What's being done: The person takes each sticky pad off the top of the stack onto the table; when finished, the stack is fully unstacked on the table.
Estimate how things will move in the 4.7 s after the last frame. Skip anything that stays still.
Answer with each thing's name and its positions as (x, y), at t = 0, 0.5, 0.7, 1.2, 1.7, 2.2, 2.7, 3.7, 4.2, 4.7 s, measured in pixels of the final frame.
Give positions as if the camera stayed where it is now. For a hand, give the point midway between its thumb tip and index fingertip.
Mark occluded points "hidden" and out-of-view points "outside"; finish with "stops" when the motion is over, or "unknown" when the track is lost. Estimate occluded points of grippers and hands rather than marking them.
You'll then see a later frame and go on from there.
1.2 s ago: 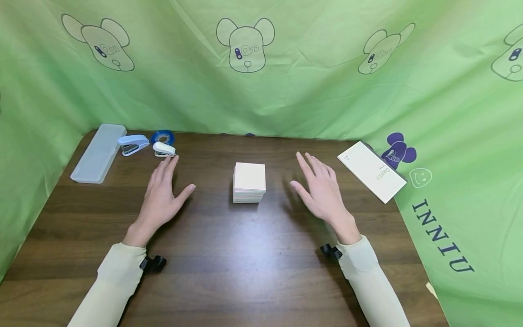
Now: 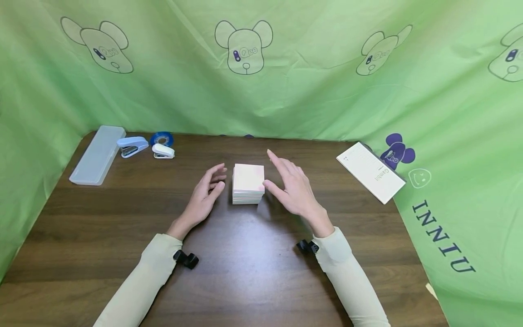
pink sticky note pad: (248, 177) (248, 177) (248, 177) (248, 177) (250, 178) (252, 178) (254, 180) (265, 174) (276, 165) (282, 158)
left hand: (226, 174) (237, 187) stops
right hand: (269, 166) (261, 173) (260, 176) (260, 179) (260, 181) (263, 180) (263, 182) (273, 179) (285, 169) (291, 161)

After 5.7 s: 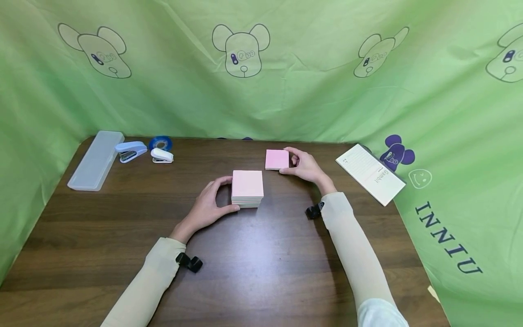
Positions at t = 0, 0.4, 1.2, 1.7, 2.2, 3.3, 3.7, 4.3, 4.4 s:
pink sticky note pad: (277, 159) (277, 160) (271, 153) stops
right hand: (286, 160) (288, 160) (279, 153) (278, 151) (280, 150) (285, 158) (284, 161) (279, 165) (278, 165)

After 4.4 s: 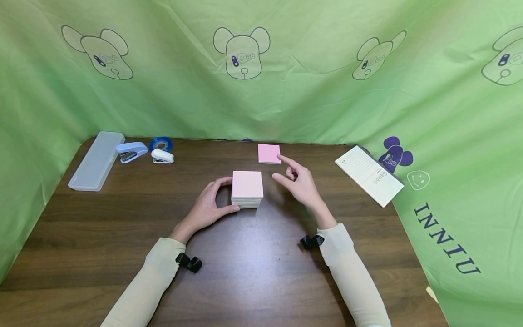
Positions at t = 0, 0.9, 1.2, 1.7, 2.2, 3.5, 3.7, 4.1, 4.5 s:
pink sticky note pad: (247, 183) (247, 183) (247, 183) (247, 183) (247, 184) (263, 174) (269, 170) (279, 167) (287, 166)
right hand: (278, 166) (264, 178) (259, 182) (255, 187) (254, 188) (270, 178) (277, 173) (286, 170) (294, 169)

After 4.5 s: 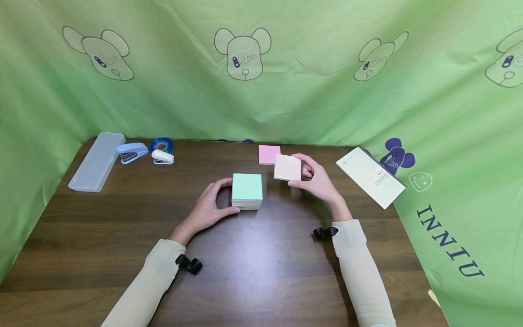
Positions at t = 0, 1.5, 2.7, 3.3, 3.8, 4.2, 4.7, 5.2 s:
pink sticky note pad: (288, 167) (295, 171) (294, 157) stops
right hand: (294, 170) (305, 175) (303, 159) (304, 159) (304, 160) (301, 162) (291, 166) (281, 170)

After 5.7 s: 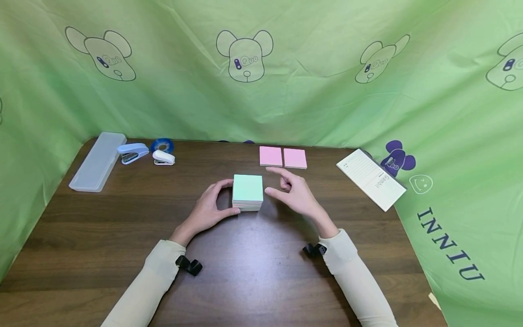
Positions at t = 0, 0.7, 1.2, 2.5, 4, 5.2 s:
mint green sticky note pad: (248, 187) (248, 187) (248, 188) (257, 189) (291, 178) (321, 168)
right hand: (269, 181) (256, 190) (254, 191) (264, 193) (298, 182) (328, 172)

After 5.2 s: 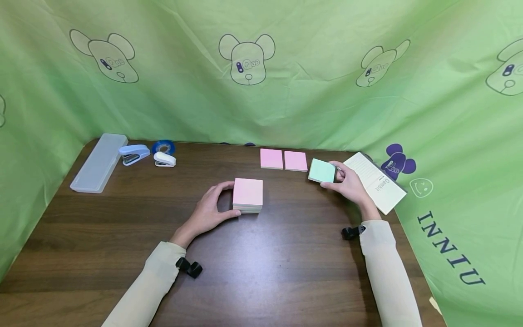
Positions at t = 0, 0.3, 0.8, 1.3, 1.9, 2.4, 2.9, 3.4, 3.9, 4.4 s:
right hand: (329, 175) (330, 175) (330, 179) (331, 172) (328, 167) (329, 166) (324, 165) (310, 166) (294, 169) (279, 177)

